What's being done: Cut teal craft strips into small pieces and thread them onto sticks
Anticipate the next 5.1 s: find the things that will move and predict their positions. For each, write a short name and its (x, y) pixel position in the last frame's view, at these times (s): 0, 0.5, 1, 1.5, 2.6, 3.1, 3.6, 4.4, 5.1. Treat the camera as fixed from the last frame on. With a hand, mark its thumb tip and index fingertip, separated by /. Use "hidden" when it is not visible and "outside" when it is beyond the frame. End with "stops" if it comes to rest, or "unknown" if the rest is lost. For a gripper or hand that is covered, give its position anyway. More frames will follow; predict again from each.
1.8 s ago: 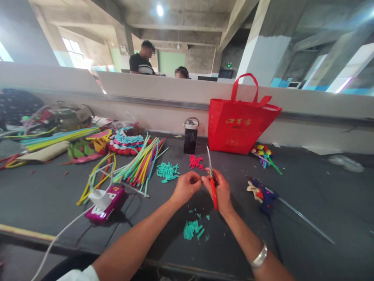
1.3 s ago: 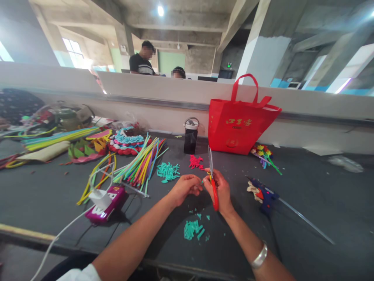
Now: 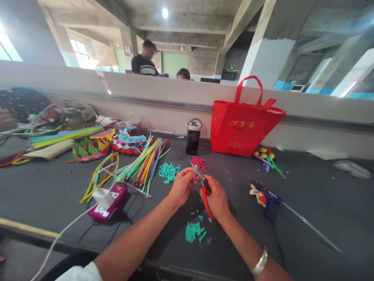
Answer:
red-handled scissors: (204, 185) (204, 185) (203, 186) (204, 186) (216, 184) (218, 182) (219, 181) (203, 186) (203, 187)
small teal craft strip piece: (195, 170) (196, 170) (196, 171) (197, 173) (204, 183) (205, 181) (206, 180) (196, 170) (196, 172)
left hand: (198, 172)/(197, 175) (198, 173)/(197, 174) (199, 176)/(198, 176) (200, 176)/(199, 177) (202, 187)/(203, 186) (203, 183)/(203, 181) (205, 184)/(203, 185) (198, 174)/(196, 176) (199, 175)/(197, 176)
right hand: (204, 189)/(201, 178) (205, 189)/(201, 179) (204, 190)/(201, 176) (204, 192)/(200, 187) (207, 185)/(206, 182) unknown

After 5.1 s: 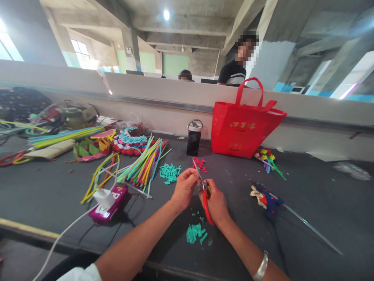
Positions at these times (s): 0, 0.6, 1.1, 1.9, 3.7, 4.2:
red-handled scissors: (204, 188) (205, 188) (204, 188) (204, 189) (224, 181) (220, 183)
small teal craft strip piece: (198, 173) (197, 171) (197, 172) (197, 172) (204, 180) (206, 183)
left hand: (200, 176)/(198, 178) (198, 174)/(197, 176) (199, 176)/(198, 177) (198, 177)/(197, 176) (202, 186)/(202, 185) (204, 187)/(204, 186)
right hand: (202, 191)/(202, 185) (202, 190)/(202, 185) (202, 190)/(201, 185) (201, 190)/(201, 188) (214, 179)/(211, 179) (210, 182)/(208, 183)

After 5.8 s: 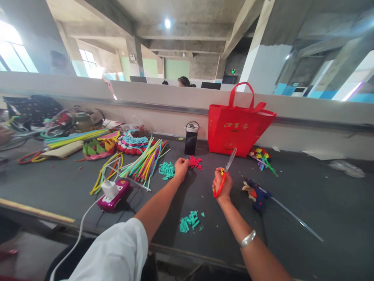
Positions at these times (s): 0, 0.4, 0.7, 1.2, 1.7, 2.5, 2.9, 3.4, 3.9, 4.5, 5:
red-handled scissors: (224, 173) (224, 174) (221, 173) (198, 183) (197, 186) (197, 186) (198, 185) (202, 182) (208, 179) (215, 176) (215, 176)
small teal craft strip piece: hidden hidden (199, 182) (188, 164) (187, 167) (189, 167) (191, 167) (197, 165) (192, 169) hidden hidden
left hand: (190, 160)/(187, 162) (199, 177)/(196, 177) (199, 190)/(198, 191) (189, 168)/(187, 172) (188, 171)/(187, 171) (189, 171)/(189, 172) (191, 171)/(191, 173) (199, 170)/(197, 173) (190, 172)/(190, 175) (175, 179)/(179, 177) (198, 227)/(195, 227)
right hand: (216, 172)/(217, 170) (216, 172)/(217, 171) (214, 171)/(214, 171) (195, 186)/(194, 177) (195, 188)/(193, 180) (196, 188)/(193, 183) (194, 188)/(191, 188) (195, 186)/(194, 188) unknown

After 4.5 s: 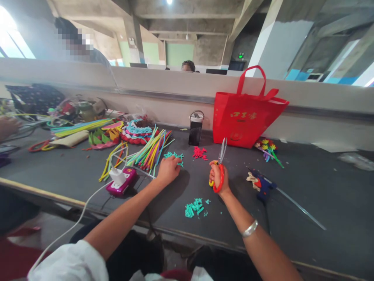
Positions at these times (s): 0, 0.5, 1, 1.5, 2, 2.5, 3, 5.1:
red-handled scissors: (220, 165) (220, 165) (212, 168) (212, 168) (214, 167) (200, 174) (200, 174) (213, 240)
small teal craft strip piece: hidden hidden (198, 173) (201, 173) (202, 164) (191, 157) (193, 160) (207, 214)
left hand: (179, 168)/(183, 166) (202, 213)/(199, 212) (198, 176)/(196, 177) (195, 179)/(195, 179) (200, 168)/(200, 169) (191, 159)/(191, 160) (194, 161)/(193, 161) (208, 224)/(206, 225)
right hand: (212, 165)/(212, 165) (211, 165)/(211, 165) (203, 167)/(201, 169) (202, 167)/(203, 172) (205, 166)/(204, 167) (200, 175)/(199, 168) (199, 176)/(199, 169) (199, 232)/(200, 241)

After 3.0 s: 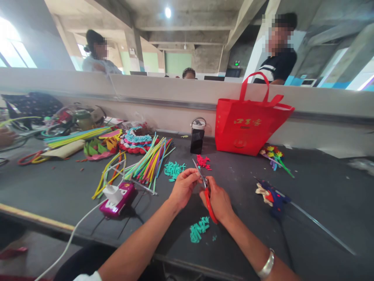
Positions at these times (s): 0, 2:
red-handled scissors: (206, 188) (229, 280)
small teal craft strip piece: (199, 174) (222, 246)
left hand: (200, 175)/(199, 175) (223, 260)/(221, 263)
right hand: (204, 190)/(204, 182) (212, 271)/(213, 280)

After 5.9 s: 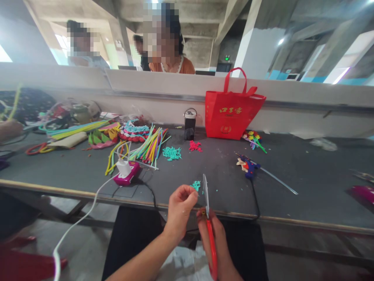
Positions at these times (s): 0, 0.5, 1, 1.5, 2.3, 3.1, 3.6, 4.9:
red-handled scissors: (209, 219) (207, 219) (208, 219) (210, 221) (209, 225) (218, 204) hidden (204, 212)
small teal craft strip piece: (197, 192) (194, 190) (196, 191) (197, 189) (197, 193) (202, 197) (202, 200) (192, 186)
left hand: (198, 193)/(195, 197) (195, 193)/(195, 198) (198, 194)/(198, 198) (195, 192)/(197, 197) (197, 194)/(198, 205) (197, 199)/(199, 202) (200, 199)/(201, 206) (192, 188)/(191, 193)
right hand: (200, 216)/(198, 216) (207, 219)/(209, 205) (212, 220)/(209, 207) (209, 220)/(208, 210) (207, 223)/(206, 213) (205, 201)/(203, 202) unknown

